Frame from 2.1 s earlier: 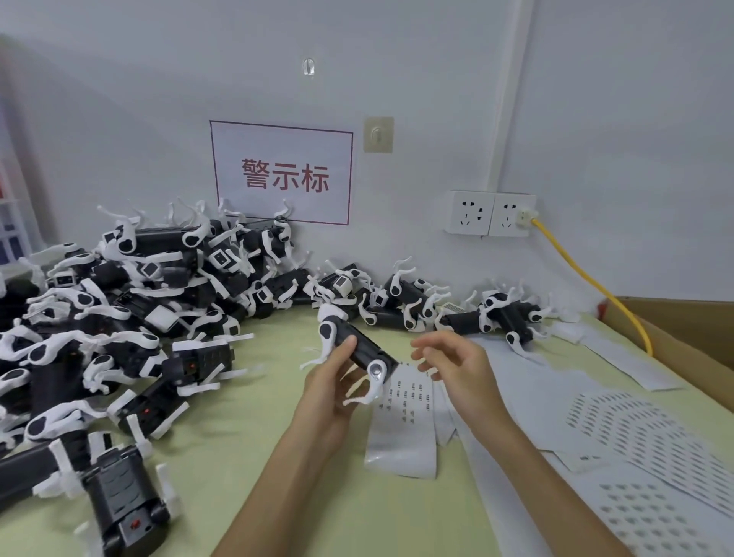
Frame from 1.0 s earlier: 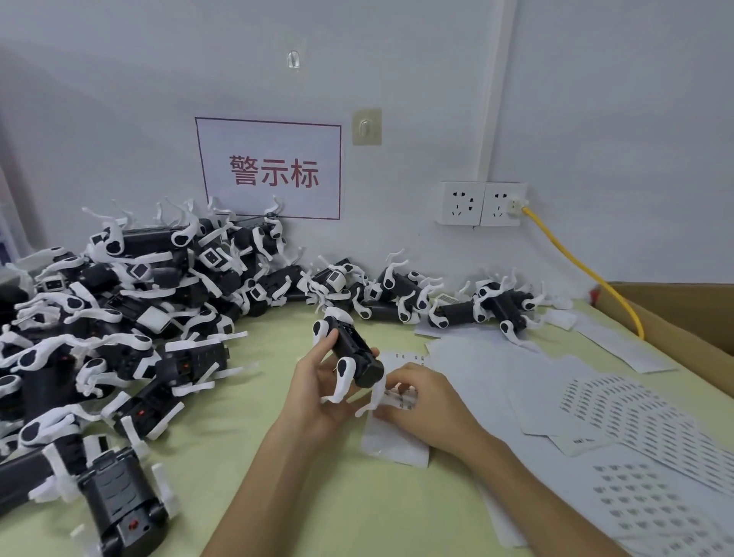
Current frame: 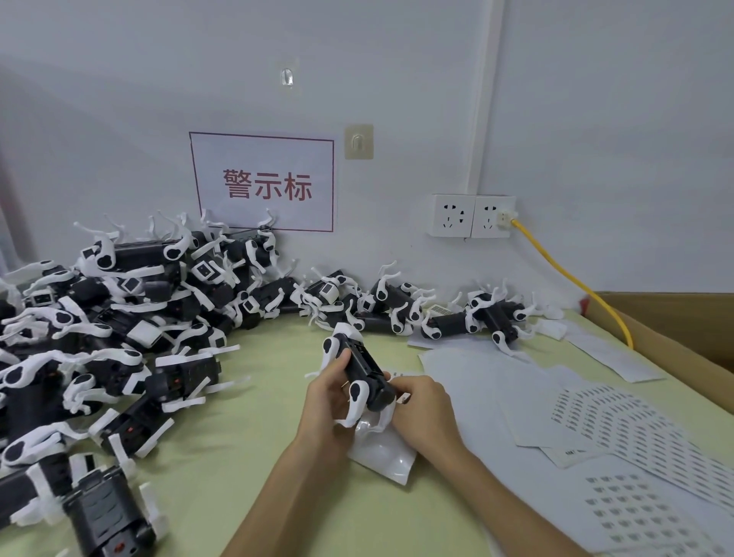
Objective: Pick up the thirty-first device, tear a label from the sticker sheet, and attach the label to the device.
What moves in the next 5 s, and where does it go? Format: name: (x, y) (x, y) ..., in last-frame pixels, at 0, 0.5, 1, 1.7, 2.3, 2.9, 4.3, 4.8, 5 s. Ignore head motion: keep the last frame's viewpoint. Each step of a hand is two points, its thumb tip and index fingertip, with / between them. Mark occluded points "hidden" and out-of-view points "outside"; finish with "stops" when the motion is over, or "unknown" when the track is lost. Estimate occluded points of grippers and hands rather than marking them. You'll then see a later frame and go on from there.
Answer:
black and white robot dog toy: (362, 370) (363, 372) (370, 376) (369, 379) (362, 374) (371, 380) (327, 362) (319, 362) (326, 363)
white sticker sheet: (385, 436) (387, 430) (392, 434) (396, 437) (403, 438) (396, 442) (383, 434) (386, 427) (388, 431)
left hand: (354, 350)/(374, 359) (355, 354)/(370, 364) (362, 358)/(377, 370) (362, 360)/(372, 368) (353, 355)/(366, 368) (365, 360)/(375, 363) (319, 338)/(356, 335) (316, 337)/(353, 335) (320, 334)/(358, 343)
right hand: (381, 399)/(377, 410) (387, 394)/(381, 404) (388, 396)/(381, 404) (389, 395)/(385, 405) (386, 401)/(383, 408) (388, 401)/(387, 412) (379, 392)/(374, 380) (374, 394)/(374, 375) (375, 398)/(382, 375)

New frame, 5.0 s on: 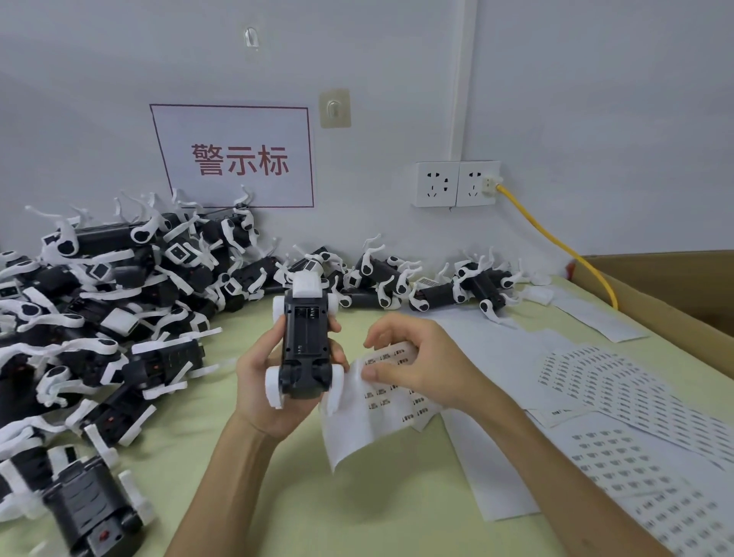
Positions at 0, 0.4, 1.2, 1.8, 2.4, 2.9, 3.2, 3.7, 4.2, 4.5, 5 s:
black and white robot dog toy: (306, 340) (327, 346) (335, 345) (340, 346) (306, 334) (309, 334) (317, 336) (327, 338) (315, 331) (295, 335) (299, 337)
white sticker sheet: (373, 403) (376, 405) (372, 409) (372, 414) (355, 399) (360, 407) (362, 404) (365, 409) (360, 389) (358, 425) (355, 431)
left hand: (298, 310)/(339, 317) (314, 321)/(350, 330) (318, 321)/(350, 328) (326, 323)/(353, 319) (289, 309)/(334, 315) (289, 310)/(329, 312) (298, 311)/(337, 314) (315, 321)/(337, 318) (303, 312)/(319, 304) (292, 311)/(330, 314) (296, 314)/(338, 320)
right hand: (360, 372)/(366, 349) (358, 374)/(366, 365) (364, 362)/(362, 358) (363, 356)/(362, 361) (361, 370)/(350, 340) (360, 364)/(352, 335) (360, 357)/(361, 351) (372, 353)/(366, 357) (380, 327)/(386, 321) (374, 341)/(385, 333) (370, 349)/(384, 335)

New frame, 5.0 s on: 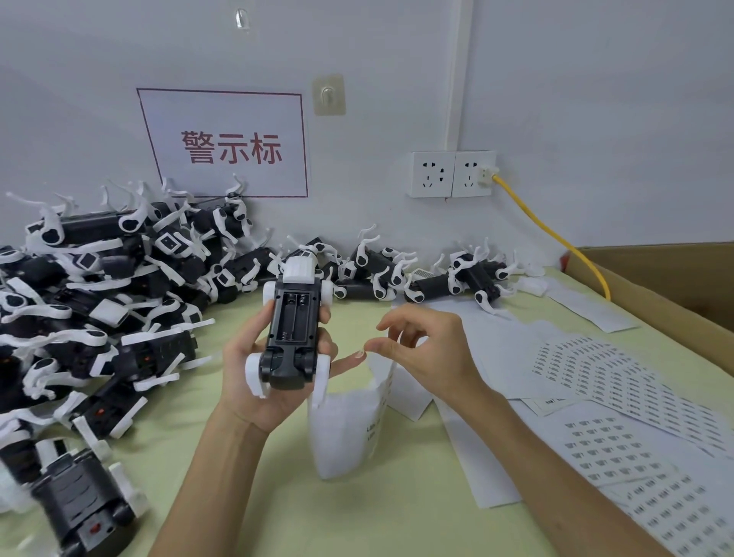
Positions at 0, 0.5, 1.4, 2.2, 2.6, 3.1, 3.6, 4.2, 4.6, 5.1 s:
black and white robot dog toy: (294, 327) (305, 316) (343, 332) (310, 294) (319, 293) (320, 295) (318, 297) (316, 297) (311, 301) (292, 315)
white sticker sheet: (351, 419) (344, 422) (389, 452) stops
small white printed label: hidden (350, 325) hidden (350, 291) (338, 303) (338, 302) (338, 304) (336, 306) (333, 309) (310, 321)
left hand: (290, 304)/(333, 310) (292, 296)/(316, 293) (330, 312)/(357, 316) (305, 299)/(314, 291) (328, 301)/(335, 303) (338, 305)/(339, 313) (338, 306)/(328, 313) (339, 309)/(325, 327) (330, 311)/(312, 336) (305, 320)/(307, 335)
right hand: (365, 339)/(380, 325) (377, 317)/(376, 328) (364, 334)/(368, 337) (368, 322)/(343, 296) (349, 347)/(329, 309) (348, 347)/(331, 310) (345, 350)/(329, 312) (347, 348)/(329, 313) (345, 348)/(325, 316) (337, 355)/(305, 332)

